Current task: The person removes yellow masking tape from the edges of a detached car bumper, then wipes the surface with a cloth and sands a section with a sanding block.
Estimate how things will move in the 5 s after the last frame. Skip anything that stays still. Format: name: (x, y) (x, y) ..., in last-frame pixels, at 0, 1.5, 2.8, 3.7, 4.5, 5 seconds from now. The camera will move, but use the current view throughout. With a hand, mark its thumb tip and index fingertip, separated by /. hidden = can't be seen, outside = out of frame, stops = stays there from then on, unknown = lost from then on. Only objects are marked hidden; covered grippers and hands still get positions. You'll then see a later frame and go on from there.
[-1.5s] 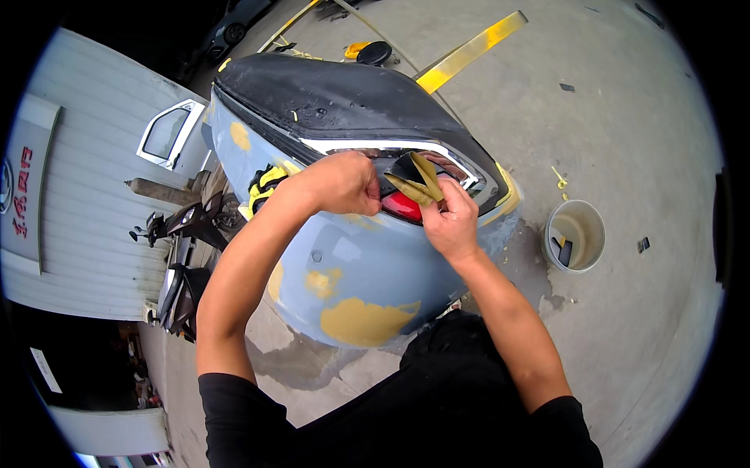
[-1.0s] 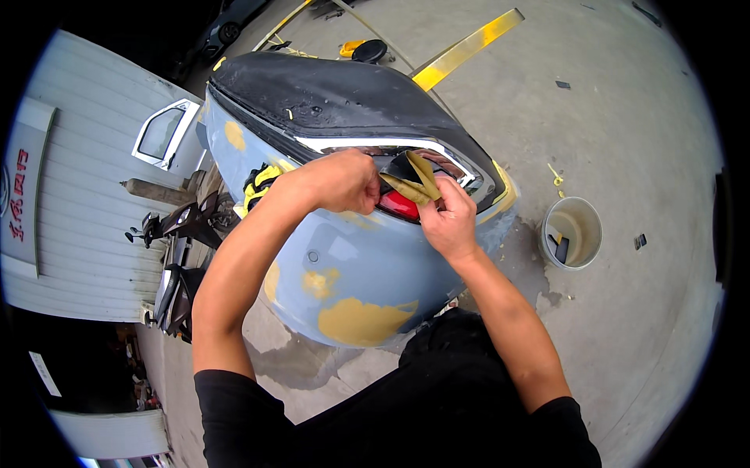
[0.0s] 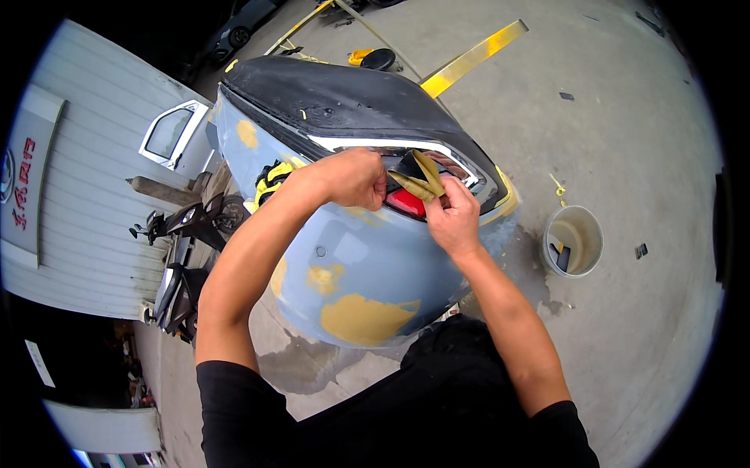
folded black and tan sandpaper: (418, 178) (419, 178) (420, 179) (380, 180) (304, 202) (307, 202)
left hand: (371, 198)/(374, 196) (365, 190)/(362, 186) (374, 200)/(372, 199) (375, 198)/(369, 163) (306, 201)/(304, 199) (311, 202)/(307, 199)
right hand: (431, 193)/(432, 186) (430, 191)/(433, 184) (431, 193)/(433, 185) (390, 202)/(398, 200) (391, 195)/(394, 192) (400, 198)/(402, 194)

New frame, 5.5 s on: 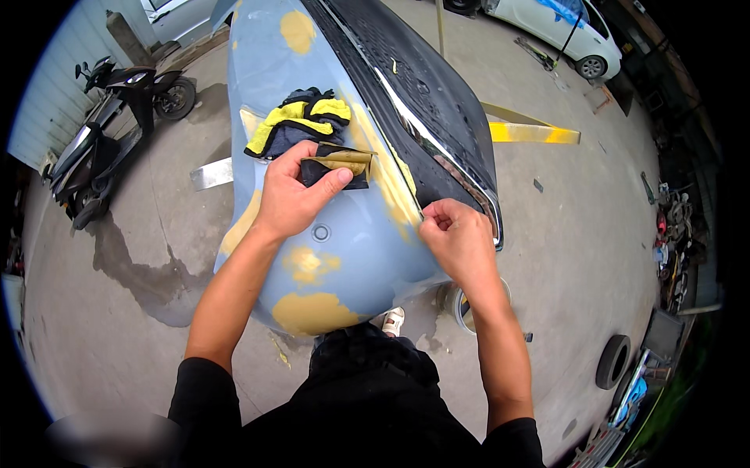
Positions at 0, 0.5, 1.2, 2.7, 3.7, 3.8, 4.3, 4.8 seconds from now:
right hand: (430, 218)/(430, 216) (427, 211)/(427, 212) (431, 213)/(435, 217) (423, 196)/(426, 206) (510, 131)/(507, 129) (468, 146)/(468, 150) (405, 149)/(406, 153) (381, 105)/(389, 108)

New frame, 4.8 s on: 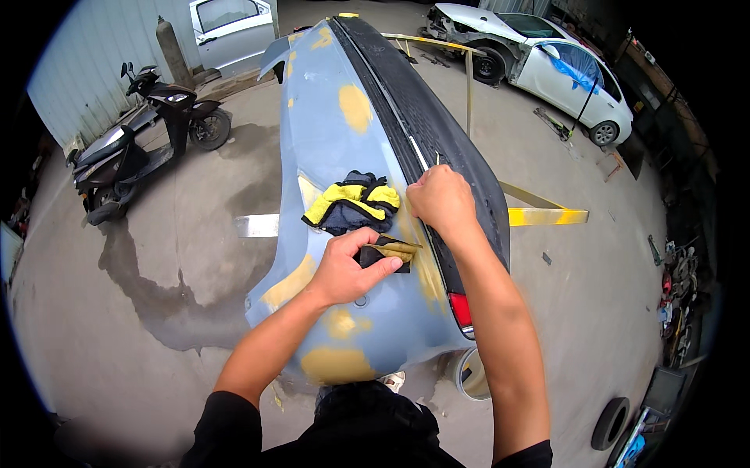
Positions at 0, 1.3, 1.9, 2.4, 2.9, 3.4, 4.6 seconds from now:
folded black and tan sandpaper: (390, 253) (384, 261) (386, 260) (386, 258) (381, 258) (442, 357) (487, 323)
long yellow masking tape strip: hidden hidden (418, 231) (432, 257) (474, 321) (457, 345) (494, 310)
left hand: (397, 263)/(381, 252) (393, 271)/(379, 262) (395, 271)/(377, 259) (395, 268)/(380, 259) (389, 267)/(381, 254) (436, 364)/(437, 347) (438, 315)/(441, 288)
right hand: (419, 192)/(424, 193) (418, 198)/(421, 197) (426, 219)/(428, 218) (438, 257)/(443, 253) (472, 321)/(473, 317) (444, 368)/(454, 344) (478, 334)/(491, 320)

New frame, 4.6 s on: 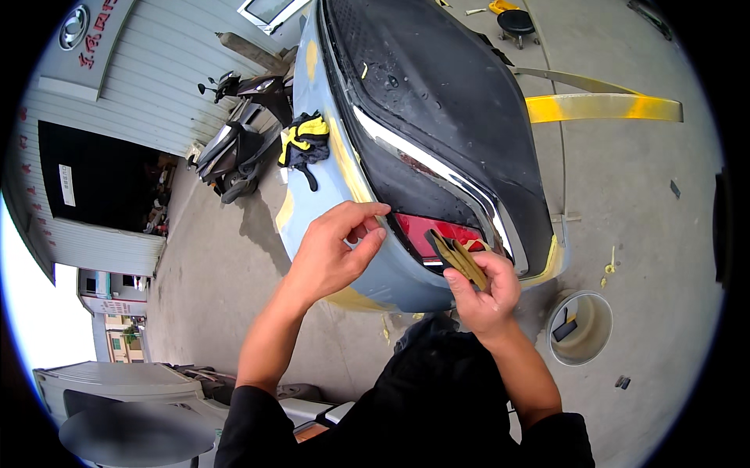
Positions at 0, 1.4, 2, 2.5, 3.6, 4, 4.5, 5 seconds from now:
folded black and tan sandpaper: (458, 260) (404, 257) (405, 249) (402, 254) (440, 309) (437, 298) (441, 282) (440, 281)
long yellow masking tape strip: (475, 243) (423, 238) (421, 231) (415, 235) (454, 273) (460, 266) (459, 258) (460, 256)
left hand: (381, 240)/(386, 210) (362, 235)/(355, 232) (364, 237)/(355, 234) (364, 239)/(355, 236) (368, 214)/(371, 206) (384, 212)/(387, 209) (380, 210)/(384, 207) (377, 208)/(380, 205)
right hand: (441, 274)/(465, 257) (411, 260)/(404, 241) (408, 251)/(403, 234) (403, 253)/(402, 234) (430, 301)/(434, 293) (427, 290)/(434, 282) (427, 271)/(433, 262) (427, 270)/(432, 262)

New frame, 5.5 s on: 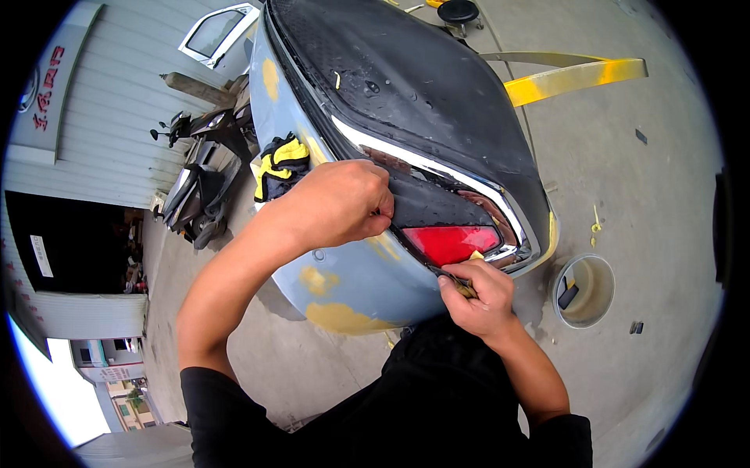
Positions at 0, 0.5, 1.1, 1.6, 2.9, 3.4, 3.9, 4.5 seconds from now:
folded black and tan sandpaper: (462, 284) (463, 288) (462, 287) (461, 288) (348, 335) (326, 321) (320, 304) (325, 306)
long yellow masking tape strip: (476, 255) (474, 256) (474, 255) (476, 258) (326, 304) hidden hidden hidden
left hand: (378, 220)/(381, 216) (375, 220)/(379, 218) (371, 211)/(378, 208) (368, 198)/(374, 196) (319, 305)/(325, 296) (318, 327)/(327, 308) (312, 304)/(316, 301) (317, 306)/(318, 303)
right hand: (445, 279)/(449, 268) (446, 281)/(451, 272) (447, 282)/(451, 271) (447, 287)/(452, 273) (335, 336)/(337, 331) (306, 335)/(321, 311) (375, 164)/(382, 152) (355, 137)/(355, 126)

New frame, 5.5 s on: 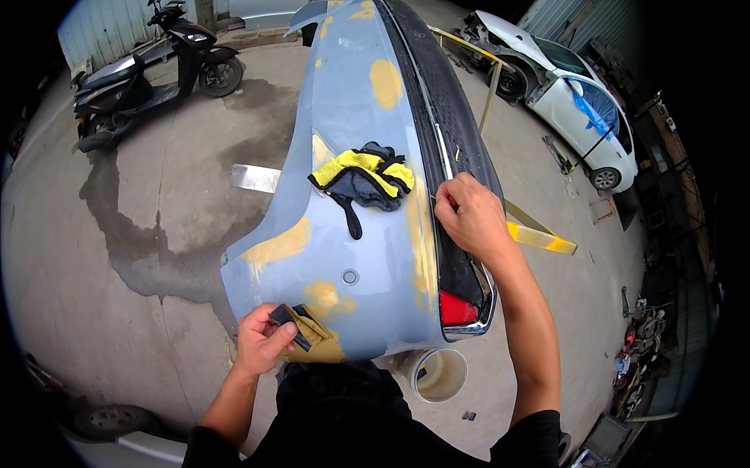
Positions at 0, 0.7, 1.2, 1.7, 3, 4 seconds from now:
right hand: (446, 197)/(448, 200) (455, 216)/(456, 215) (456, 242)/(456, 239) (447, 241)/(442, 231) (444, 267)/(443, 267) (437, 276)/(433, 278)

